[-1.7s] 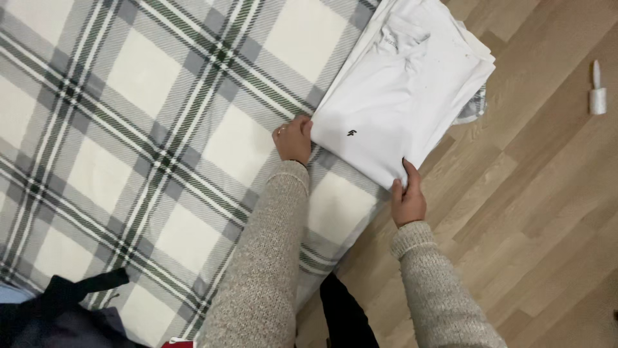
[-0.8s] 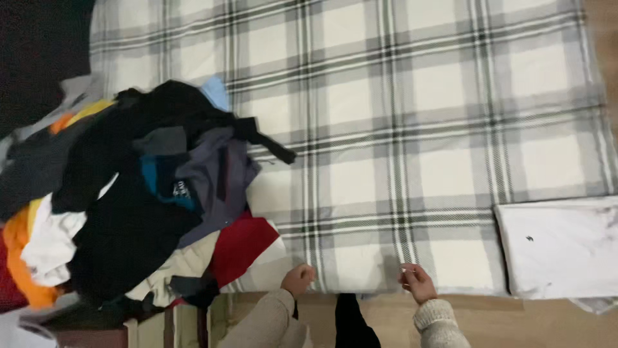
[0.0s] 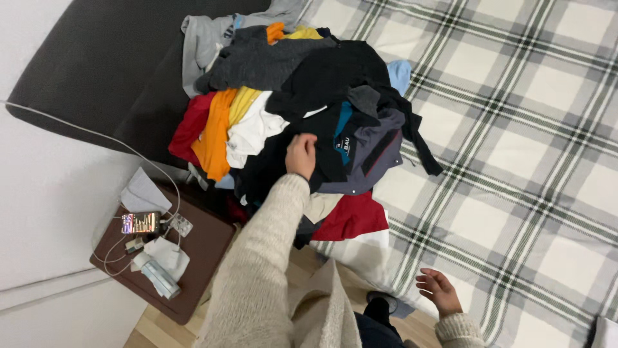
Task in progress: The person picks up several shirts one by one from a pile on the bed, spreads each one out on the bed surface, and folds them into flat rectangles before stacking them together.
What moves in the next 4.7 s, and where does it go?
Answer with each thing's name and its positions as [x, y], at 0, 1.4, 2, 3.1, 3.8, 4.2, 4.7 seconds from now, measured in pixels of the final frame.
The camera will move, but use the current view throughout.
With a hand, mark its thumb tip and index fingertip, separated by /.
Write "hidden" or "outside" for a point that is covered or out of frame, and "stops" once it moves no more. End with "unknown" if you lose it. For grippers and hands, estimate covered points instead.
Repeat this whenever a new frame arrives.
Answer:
plain white t-shirt: [253, 129] [262, 116] [300, 157] [538, 295] [608, 282] [610, 283] [586, 265]
left hand: [310, 140]/[315, 138] [269, 135]/[272, 131] [358, 223]/[368, 208] [470, 196]/[471, 179] [463, 134]/[487, 134] [456, 117]/[452, 116] [521, 175]/[517, 171]
right hand: [427, 274]/[423, 270] [398, 236]/[393, 234] [345, 213]/[349, 209] outside outside outside outside

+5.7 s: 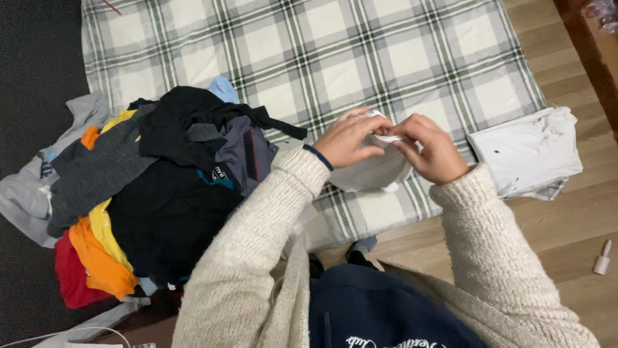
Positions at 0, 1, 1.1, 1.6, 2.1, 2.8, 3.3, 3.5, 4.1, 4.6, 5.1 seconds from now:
plain white t-shirt: [372, 166] [380, 149] [374, 152] [338, 177] [340, 175] [329, 167] [336, 167] [332, 169] [315, 160] [305, 159] [371, 155]
left hand: [387, 153]/[391, 130] [373, 130]/[380, 119] [379, 141]/[385, 130] [352, 160]/[353, 148] [350, 156]/[353, 146] [338, 140]/[343, 131] [340, 146]/[345, 137] [339, 147]/[344, 137] [323, 140]/[328, 131] [275, 122]/[272, 113] [293, 122]/[289, 113]
right hand: [390, 141]/[387, 133] [406, 147]/[405, 139] [394, 154]/[391, 143] [359, 183]/[356, 163] [367, 167]/[363, 166] [349, 185]/[353, 177] [366, 167]/[371, 154] [350, 187]/[348, 171] [324, 195]/[331, 177] [363, 183]/[361, 179] [486, 159]/[485, 156]

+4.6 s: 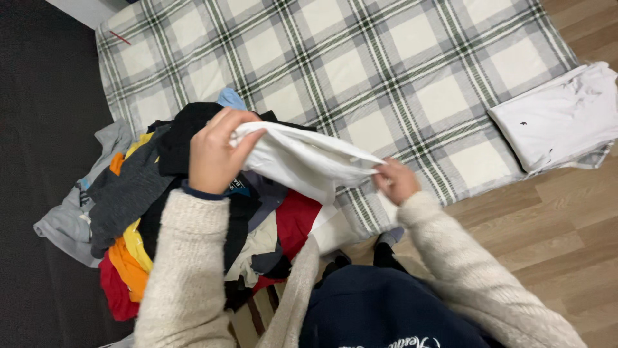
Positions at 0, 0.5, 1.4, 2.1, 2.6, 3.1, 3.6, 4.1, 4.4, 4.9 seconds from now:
plain white t-shirt: [307, 159] [367, 151] [438, 69] [379, 160] [383, 170] [382, 160] [379, 166] [384, 170] [387, 149] [387, 148]
left hand: [265, 130]/[260, 121] [286, 126]/[281, 118] [358, 80]/[367, 67] [349, 215]/[351, 214] [384, 209]/[389, 209] [339, 201]/[338, 195] [337, 206]/[337, 203] [341, 217]/[346, 214] [363, 120]/[364, 120] [355, 169]/[345, 167]
right hand: [373, 175]/[371, 171] [499, 135]/[497, 132] [598, 100]/[584, 100] [436, 222]/[439, 216] [443, 205]/[456, 207] [372, 204]/[369, 191] [384, 210]/[371, 202] [392, 227]/[385, 222] [419, 139]/[421, 135] [409, 174]/[423, 170]

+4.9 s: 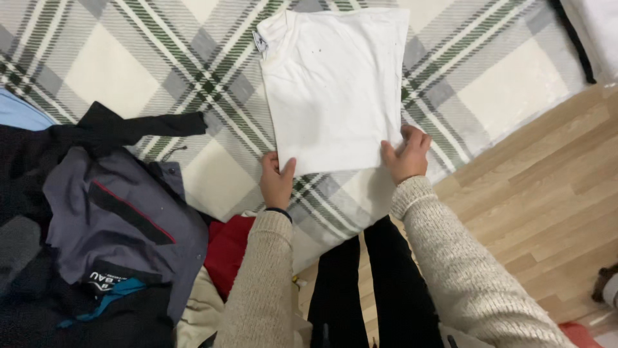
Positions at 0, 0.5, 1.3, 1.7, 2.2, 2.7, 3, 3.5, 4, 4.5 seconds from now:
plain white t-shirt: [335, 92] [347, 137] outside outside outside stops
left hand: [294, 159]/[276, 156] [298, 177]/[292, 171] unknown
right hand: [384, 145]/[406, 130] [406, 192]/[403, 183] outside outside outside [599, 45]/outside [576, 69]/[605, 33] [475, 100]/[467, 88] [377, 104]/[373, 99] [287, 276]/[288, 264]

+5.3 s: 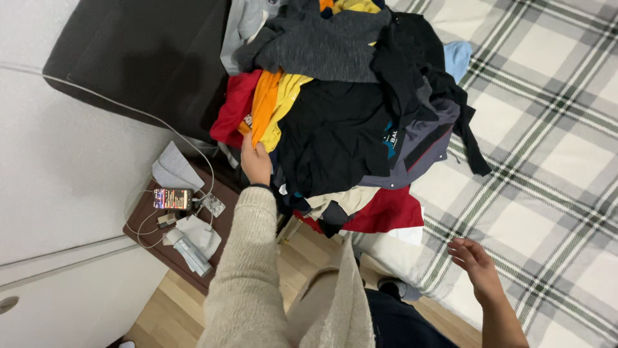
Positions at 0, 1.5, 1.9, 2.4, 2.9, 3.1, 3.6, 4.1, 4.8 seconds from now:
orange Target t-shirt: [263, 108] [439, 163] [601, 284] outside outside outside outside outside outside
left hand: [256, 144]/[252, 131] [604, 313]/[611, 314] outside outside outside [606, 253]/[603, 250] [601, 315]/[593, 303] [567, 262]/[565, 255] outside
right hand: [461, 246]/[454, 242] [481, 268]/[491, 256] outside outside outside outside outside outside outside

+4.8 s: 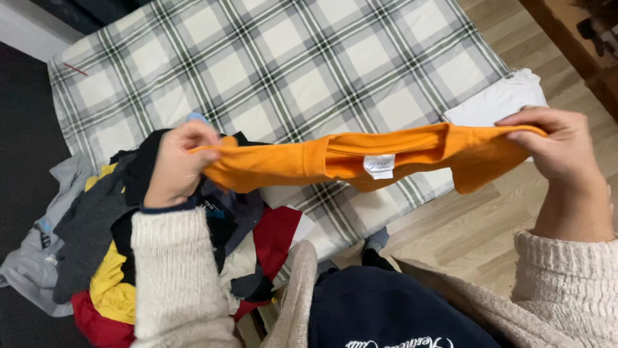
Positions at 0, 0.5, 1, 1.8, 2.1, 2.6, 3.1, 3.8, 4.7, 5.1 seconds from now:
orange Target t-shirt: [367, 158] [372, 151] [384, 130] [373, 75] [351, 121] [357, 167] [358, 152] [336, 137] [372, 148] [372, 156]
left hand: [222, 152]/[215, 145] [241, 138]/[239, 137] [268, 106]/[264, 106] [279, 127]/[279, 127] [297, 197]/[298, 195] [313, 245]/[313, 242] [299, 215]/[284, 221] [298, 224]/[298, 226] [364, 216]/[365, 207] [365, 225]/[367, 214]
right hand: [506, 132]/[505, 122] [526, 122]/[521, 126] [505, 70]/[501, 75] [492, 94]/[482, 88] [438, 166]/[435, 164] [444, 219]/[439, 218] [346, 156]/[341, 152] [292, 118]/[295, 116] [339, 131]/[336, 127] [357, 184]/[361, 178]

